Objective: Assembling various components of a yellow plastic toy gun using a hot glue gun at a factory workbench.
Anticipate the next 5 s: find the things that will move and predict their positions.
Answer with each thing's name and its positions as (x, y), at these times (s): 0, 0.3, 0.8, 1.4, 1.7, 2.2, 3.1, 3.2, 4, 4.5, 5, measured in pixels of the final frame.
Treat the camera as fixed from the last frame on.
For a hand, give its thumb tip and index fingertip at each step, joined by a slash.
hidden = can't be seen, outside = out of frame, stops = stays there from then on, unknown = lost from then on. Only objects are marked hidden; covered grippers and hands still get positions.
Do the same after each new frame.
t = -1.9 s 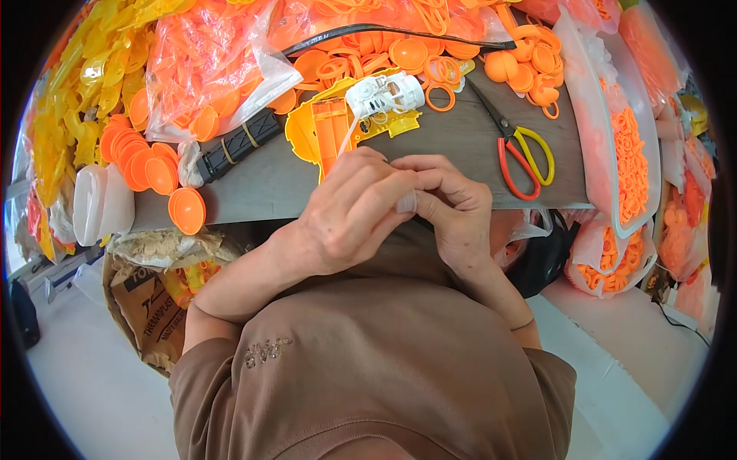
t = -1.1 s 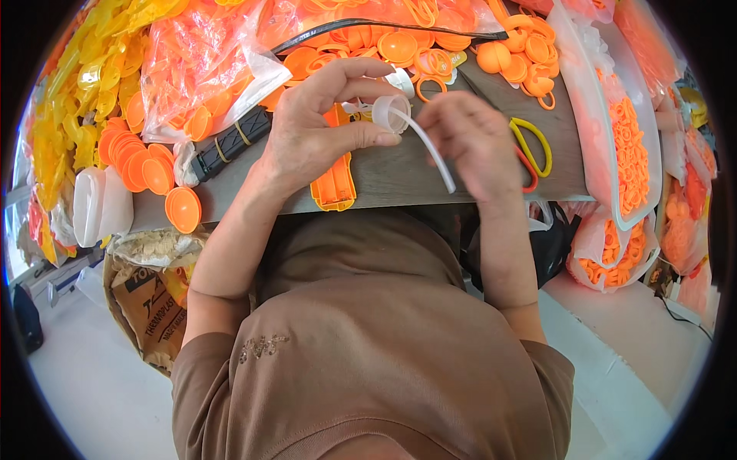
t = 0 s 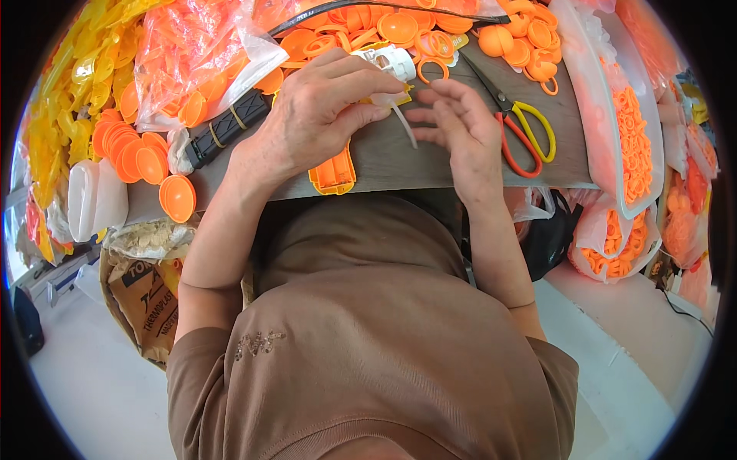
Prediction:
translucent cap with thin tube: (388, 99) (393, 103) (389, 96) (389, 95) (389, 95) (393, 103) (403, 94) stops
orange ring trigger: hidden hidden hidden hidden hidden hidden hidden hidden (498, 145) (373, 185) (384, 112)
left hand: (384, 110)/(399, 86) (388, 110)/(401, 92) (380, 102)/(395, 82) (384, 96)/(400, 79) (381, 97)/(398, 79) (341, 120)/(371, 94) (325, 143)/(322, 98) (324, 144)/(321, 99) (359, 194)/(347, 136) (359, 189)/(354, 168) (346, 146)/(338, 91)
right hand: (434, 101)/(426, 84) (424, 110)/(416, 87) (420, 120)/(399, 96) (410, 128)/(394, 93) (412, 130)/(396, 91) (400, 108)/(414, 76) (633, 115)/(633, 109) (631, 113)/(631, 107) (514, 149)/(503, 134) (388, 197)/(365, 195) (407, 133)/(396, 119)

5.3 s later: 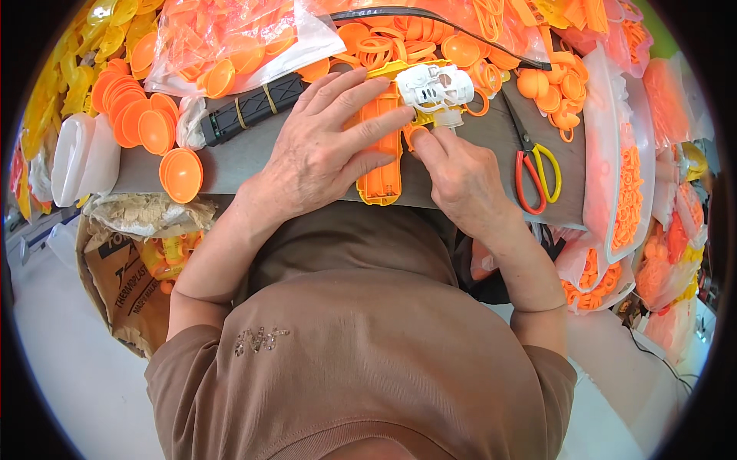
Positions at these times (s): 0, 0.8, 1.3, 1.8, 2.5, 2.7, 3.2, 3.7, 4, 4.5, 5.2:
black battery pack with rubber bands: (253, 109) (253, 109) (256, 104) (314, 20) (346, 32) (348, 52) (344, 53) (330, 41) (256, 113) (273, 105) (266, 122)
left hand: (381, 156)/(404, 112) (330, 138)/(322, 92) (239, 137)/(231, 93) (350, 52)/(340, 18) (360, 77)/(340, 26) (359, 93)/(353, 49) (347, 91)/(305, 44) (322, 80)/(284, 25) (268, 139)/(251, 89) (265, 126)/(244, 104) (226, 135)/(208, 90)
right hand: (429, 156)/(419, 141) (418, 168)/(420, 149) (378, 219)/(381, 164) (374, 211)/(372, 168) (369, 214)/(368, 171) (366, 216)/(366, 174) (371, 205)/(366, 171) (367, 213)/(366, 173) (369, 218)/(376, 164) (376, 202)/(385, 153) (370, 213)/(383, 158)

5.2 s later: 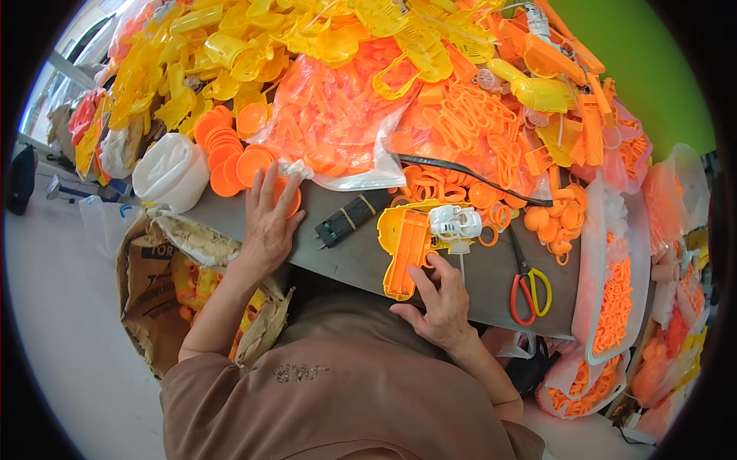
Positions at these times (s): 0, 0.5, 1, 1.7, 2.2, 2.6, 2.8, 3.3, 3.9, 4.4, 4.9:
yellow toy gun body with orange grip and white mechanism: (419, 232) (419, 232) (419, 232) (419, 232) (419, 232) (419, 232) (419, 232) (419, 232) (402, 256) (419, 270) (400, 301)
yellow vented toy gun cover shell: (415, 52) (415, 52) (410, 31) (422, 179) (440, 227) (431, 238) (430, 237) (426, 237) (426, 239) (411, 289) (384, 318)
left hand: (297, 215)/(296, 176) (298, 229)/(288, 192) (295, 227)/(284, 195) (420, 222)/(390, 131) (423, 253)/(433, 200) (412, 262)/(426, 212) (411, 261)/(426, 212) (407, 260)/(426, 212) (408, 264)/(426, 216) (392, 314)/(419, 217) (377, 332)/(406, 276)
right hand: (394, 306)/(413, 267) (422, 122)/(424, 104) (415, 51)/(436, 54) (408, 313)/(405, 278) (478, 257)/(486, 231) (467, 270)/(475, 238) (466, 271)/(473, 239) (462, 269)/(468, 238) (446, 258)/(462, 229) (437, 320)/(492, 251) (423, 345)/(470, 270)

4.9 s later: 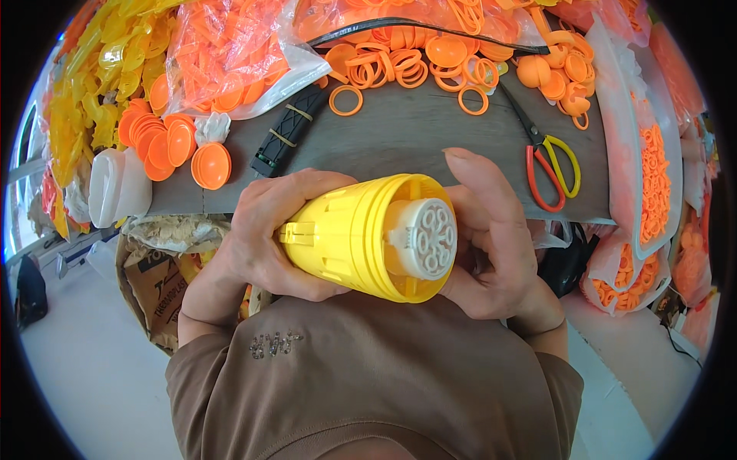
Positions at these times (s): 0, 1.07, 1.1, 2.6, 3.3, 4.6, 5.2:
yellow toy gun body with orange grip and white mechanism: (357, 224) (324, 208) (325, 204) (287, 162) (254, 158) (269, 175) (288, 169)
translucent cap with thin tube: hidden hidden hidden (340, 118) (262, 110) (242, 143) (271, 118)
orange ring trigger: hidden hidden hidden (344, 171) (305, 154) (309, 184) (326, 150)
yellow vented toy gun cover shell: (340, 255) (373, 225) (372, 222) (275, 166) (234, 168) (250, 197) (273, 181)
left hand: (347, 271)/(354, 188) (315, 189)/(332, 115) (324, 180)/(332, 113) (276, 218)/(297, 99) (233, 210)/(267, 95) (195, 239)/(233, 90) (222, 189)/(262, 94)
right hand: (412, 277)/(441, 152) (388, 271)/(482, 160) (385, 269)/(478, 159) (361, 176)/(358, 154) (422, 260)/(389, 139) (375, 286)/(378, 183) (428, 159)/(405, 131)

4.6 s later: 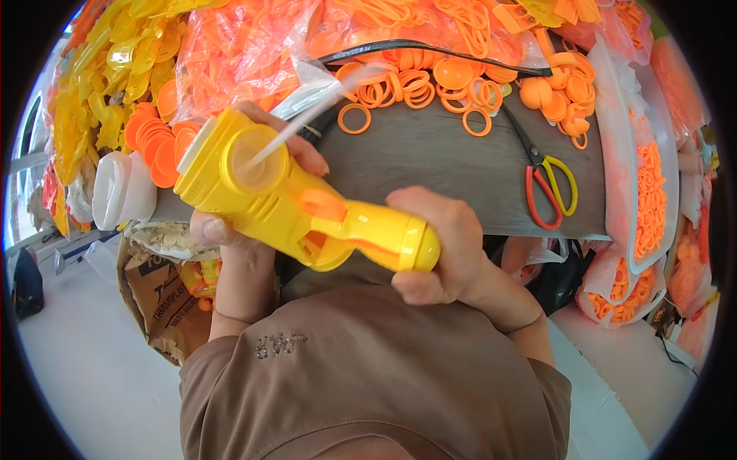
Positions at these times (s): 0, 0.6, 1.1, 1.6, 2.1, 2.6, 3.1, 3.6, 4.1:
yellow toy gun body with orange grip and white mechanism: (288, 195) (303, 189) (278, 154) (291, 161) (305, 183) (311, 195) (295, 192) (325, 209) (348, 213)
translucent cap with thin tube: (257, 160) (284, 135) (253, 93) (276, 97) (297, 119) (309, 139) (288, 139) (358, 159) hidden
orange ring trigger: (324, 205) (339, 171) (301, 121) (324, 132) (339, 163) (348, 177) (336, 175) (371, 202) (388, 220)
yellow vented toy gun cover shell: (265, 213) (286, 198) (264, 161) (279, 169) (292, 188) (300, 200) (285, 199) (318, 217) (344, 224)
orange domed end cap: hidden hidden (471, 89) (441, 148) (426, 188) (428, 195) (422, 191) (433, 229) (436, 244)
thin orange collar ring: (477, 121) (477, 121) (477, 121) (477, 121) (477, 121) (477, 121) (480, 142) (455, 144) (395, 183)
left hand: (209, 251)/(248, 105) (237, 203)/(275, 110) (221, 150)/(249, 96) (231, 155)/(270, 95) (250, 178)/(292, 111) (266, 196)/(299, 128) (252, 210)/(278, 120) (308, 217)/(322, 130) (356, 231)/(349, 145)
right hand: (381, 300)/(386, 203) (434, 181)/(412, 152) (470, 83)/(471, 80) (444, 158)/(420, 126) (433, 196)/(406, 178) (432, 199)/(417, 177) (484, 157)/(487, 151) (456, 162)/(459, 120) (394, 211)/(379, 132)

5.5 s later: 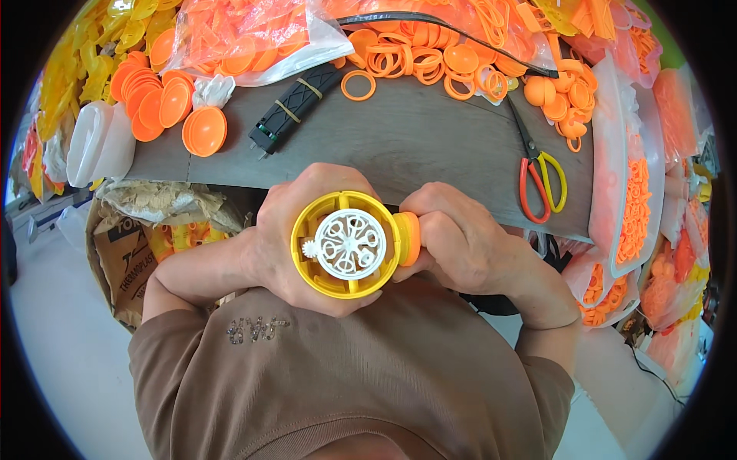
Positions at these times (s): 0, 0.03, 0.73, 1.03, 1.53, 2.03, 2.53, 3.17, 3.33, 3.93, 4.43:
yellow toy gun body with orange grip and white mechanism: (348, 242) (347, 244) (352, 193) (357, 187) (367, 194) (365, 191) (355, 200) (367, 209) (383, 214) (394, 222) (390, 228)
translucent cap with thin tube: hidden hidden hidden hidden (429, 184) (427, 182) (419, 189) (431, 208) (451, 215) (464, 223) (457, 237)
orange ring trigger: hidden hidden hidden (397, 209) (405, 215) (402, 214) (393, 221) (402, 232) (414, 237) (424, 244) (418, 254)
yellow vented toy gun cover shell: (343, 287) (343, 290) (345, 215) (347, 199) (357, 203) (355, 199) (345, 205) (358, 214) (373, 219) (386, 224) (382, 230)
orange domed end cap: hidden hidden (438, 257) (437, 245) (442, 257) (438, 254) (427, 262) (430, 271) (435, 272) hidden hidden
thin orange collar ring: (409, 238) (408, 242) (437, 172) (432, 171) (447, 184) (441, 179) (421, 186) (429, 201) (444, 211) (447, 220) (437, 233)
wide orange nozzle ring: hidden hidden hidden hidden (569, 68) (575, 67) (459, 154) (464, 161) (470, 140) (421, 170) (416, 178)
left hand: (372, 283)/(371, 201) (372, 283)/(372, 203) (346, 243)/(365, 130) (360, 212)/(365, 128) (365, 217)/(379, 132) (366, 215)/(386, 133) (363, 219)/(383, 132) (376, 229)/(391, 146) (392, 240)/(407, 164) (413, 239)/(432, 171) (408, 247)/(430, 180)
right hand: (391, 269)/(412, 236) (389, 269)/(412, 238) (380, 219)/(406, 188) (409, 196)/(427, 170) (588, 73)/(584, 54) (588, 73)/(586, 56) (479, 135)/(484, 119) (468, 188)/(448, 142) (468, 168)/(463, 115) (431, 180)/(396, 137) (421, 191)/(400, 153)

